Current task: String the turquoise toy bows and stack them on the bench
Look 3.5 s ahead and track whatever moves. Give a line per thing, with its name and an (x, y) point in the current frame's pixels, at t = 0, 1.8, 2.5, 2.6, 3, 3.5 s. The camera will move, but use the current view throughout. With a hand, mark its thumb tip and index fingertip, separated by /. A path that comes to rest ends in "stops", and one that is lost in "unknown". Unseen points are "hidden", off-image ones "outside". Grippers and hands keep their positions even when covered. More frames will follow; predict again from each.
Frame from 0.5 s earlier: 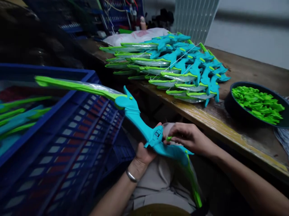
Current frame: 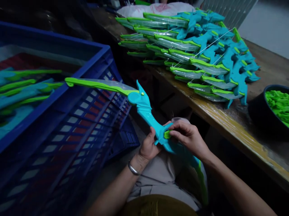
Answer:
turquoise and green toy bow: (163, 135) (176, 139) (174, 144) (173, 144) (189, 155) (190, 157)
small green plastic cap: (167, 135) (178, 136) (178, 142) (175, 142) (192, 158) (194, 162)
white bowstring: hidden hidden hidden hidden outside (190, 134)
left hand: (153, 126)/(171, 124) (184, 137)/(180, 130) (176, 130)/(175, 125) (173, 133)/(172, 124) (190, 138)/(188, 137) (194, 147)/(188, 151)
right hand: (170, 132)/(169, 133) outside outside outside outside (200, 164)/(198, 167)

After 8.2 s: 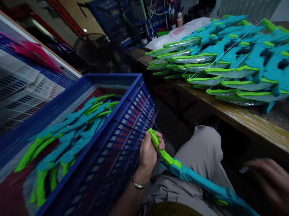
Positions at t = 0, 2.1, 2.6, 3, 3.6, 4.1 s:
turquoise and green toy bow: (217, 195) (190, 183) (205, 186) (201, 185) stops
white bowstring: hidden (202, 157) (227, 161) (225, 164) (223, 164) (224, 161)
left hand: (149, 130)/(159, 136) (156, 134)/(159, 133) (160, 135)/(161, 139) (160, 136)/(161, 140) (164, 134)/(165, 137) (164, 133)/(163, 139)

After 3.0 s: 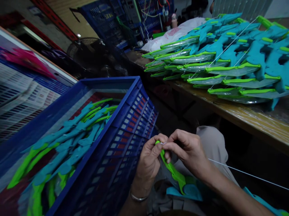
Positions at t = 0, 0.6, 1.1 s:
right hand: (162, 144)/(169, 148) (170, 139)/(169, 144) (169, 144)/(165, 142)

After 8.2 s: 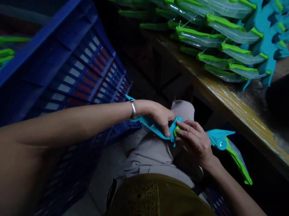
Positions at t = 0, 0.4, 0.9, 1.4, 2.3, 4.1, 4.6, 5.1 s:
turquoise and green toy bow: (174, 130) (173, 129) (174, 129) (175, 129) (176, 131) hidden hidden (192, 94)
left hand: (168, 137)/(164, 132) (174, 136)/(163, 129) (175, 136)/(164, 131) (174, 136)/(164, 130) (178, 138)/(166, 133) unknown
right hand: (177, 137)/(176, 132) (177, 135)/(176, 132) (177, 135)/(177, 134) (177, 131)/(178, 122) (176, 131)/(180, 127) outside outside outside

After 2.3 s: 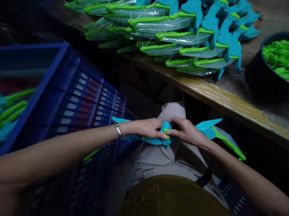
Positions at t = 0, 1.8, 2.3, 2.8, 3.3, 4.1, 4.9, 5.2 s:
turquoise and green toy bow: (166, 133) hidden hidden (149, 102) (163, 125) (164, 125) (164, 129) (164, 130)
right hand: (165, 133)/(169, 128) (282, 64)/(268, 64) (283, 51)/(281, 58) outside/(282, 50) (169, 127)/(171, 129) (168, 124)/(167, 127) (165, 129)/(164, 113) (165, 130)/(164, 122)

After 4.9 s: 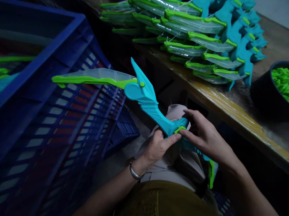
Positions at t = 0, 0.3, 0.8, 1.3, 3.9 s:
turquoise and green toy bow: (177, 129) (174, 130) (177, 128) (175, 126) (181, 147)
small green plastic cap: (180, 130) (176, 131) (179, 128) (178, 127) (178, 151)
left hand: (181, 133)/(181, 122) (178, 135)/(177, 125) (181, 132)/(180, 124) (179, 131)/(177, 121) (183, 127)/(179, 129)
right hand: (180, 129)/(180, 113) (177, 130)/(175, 122) (179, 127)/(178, 117) (179, 126)/(180, 123) (253, 137)/(253, 136)

